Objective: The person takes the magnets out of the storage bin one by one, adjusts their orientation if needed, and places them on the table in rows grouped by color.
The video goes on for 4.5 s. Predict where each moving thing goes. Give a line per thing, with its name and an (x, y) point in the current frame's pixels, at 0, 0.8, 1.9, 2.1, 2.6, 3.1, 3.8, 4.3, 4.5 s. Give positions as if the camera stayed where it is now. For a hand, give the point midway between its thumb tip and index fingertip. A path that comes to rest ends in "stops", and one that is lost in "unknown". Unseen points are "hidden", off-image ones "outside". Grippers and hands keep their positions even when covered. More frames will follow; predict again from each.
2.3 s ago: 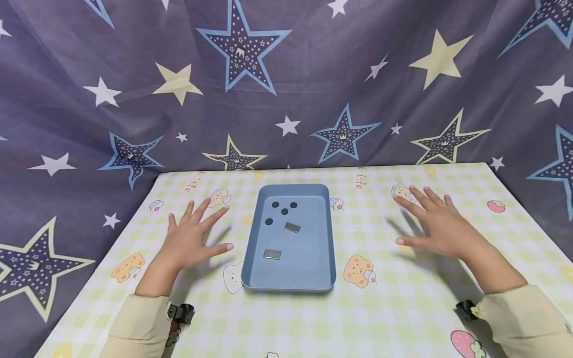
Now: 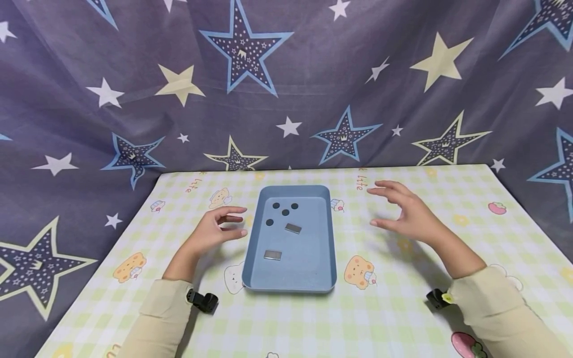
right hand: (362, 206) (345, 203) (320, 205) (316, 206) (305, 206) (294, 208) (285, 208) (282, 211) (283, 222)

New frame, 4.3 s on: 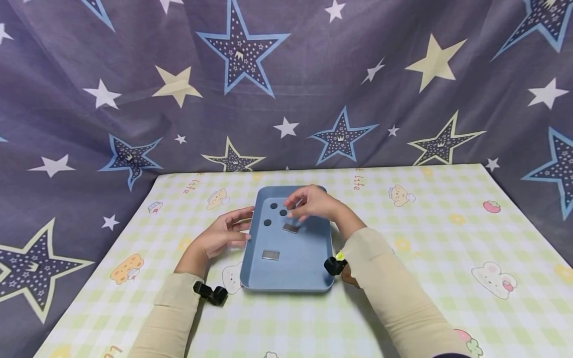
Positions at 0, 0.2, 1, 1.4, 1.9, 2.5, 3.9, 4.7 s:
rectangular silver magnet: (291, 228) (291, 228) (291, 229) (288, 227) (290, 228) (292, 226) (304, 213) (324, 204)
right hand: (280, 211) (280, 222) (283, 230) (280, 228) (282, 231) (282, 229) (295, 212) (314, 201)

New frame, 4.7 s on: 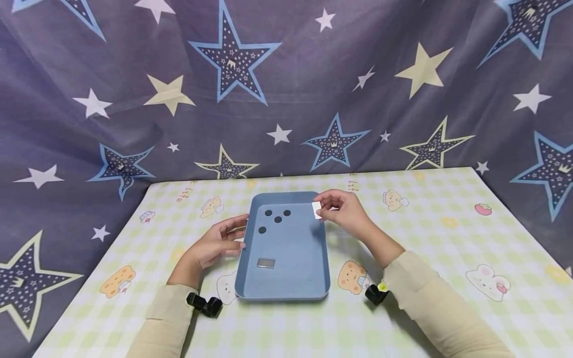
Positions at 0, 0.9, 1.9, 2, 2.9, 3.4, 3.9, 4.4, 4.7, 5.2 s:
rectangular silver magnet: (318, 210) (345, 209) (359, 218) (359, 219) (361, 225) stops
right hand: (308, 207) (335, 205) (351, 214) (352, 216) (352, 227) (352, 227) (352, 225) (351, 219) (347, 217) (340, 219)

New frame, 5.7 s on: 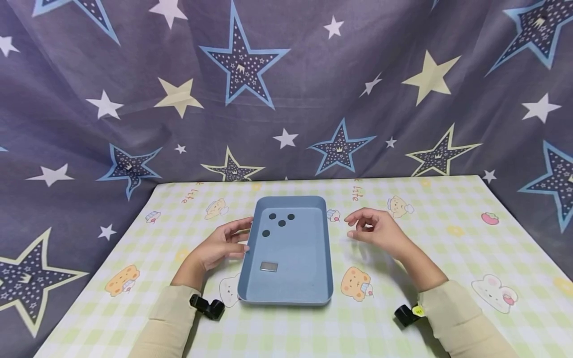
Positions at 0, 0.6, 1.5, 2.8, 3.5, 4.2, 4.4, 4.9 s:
right hand: (339, 227) (328, 234) (300, 232) (273, 233) (264, 235) (262, 249) (264, 255) (262, 262)

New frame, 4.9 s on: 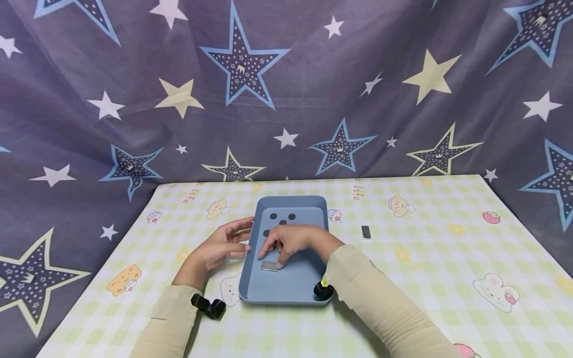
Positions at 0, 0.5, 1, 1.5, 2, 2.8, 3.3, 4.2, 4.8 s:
rectangular silver magnet: (269, 266) (270, 267) (273, 265) (273, 257) (271, 248) (278, 229) (287, 228) (317, 228) (339, 226)
right hand: (262, 262) (264, 266) (267, 264) (267, 258) (264, 244) (270, 223) (279, 223) (308, 221) (330, 219)

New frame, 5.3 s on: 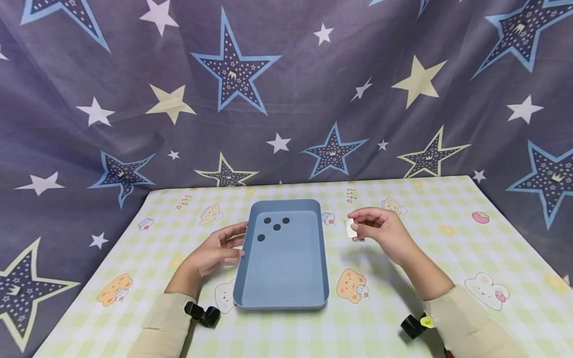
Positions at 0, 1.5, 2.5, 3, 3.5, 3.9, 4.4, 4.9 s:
rectangular silver magnet: (351, 228) (378, 225) (392, 232) stops
right hand: (343, 222) (367, 219) (384, 225) (385, 233) (388, 234) (384, 226) (378, 218) (368, 217)

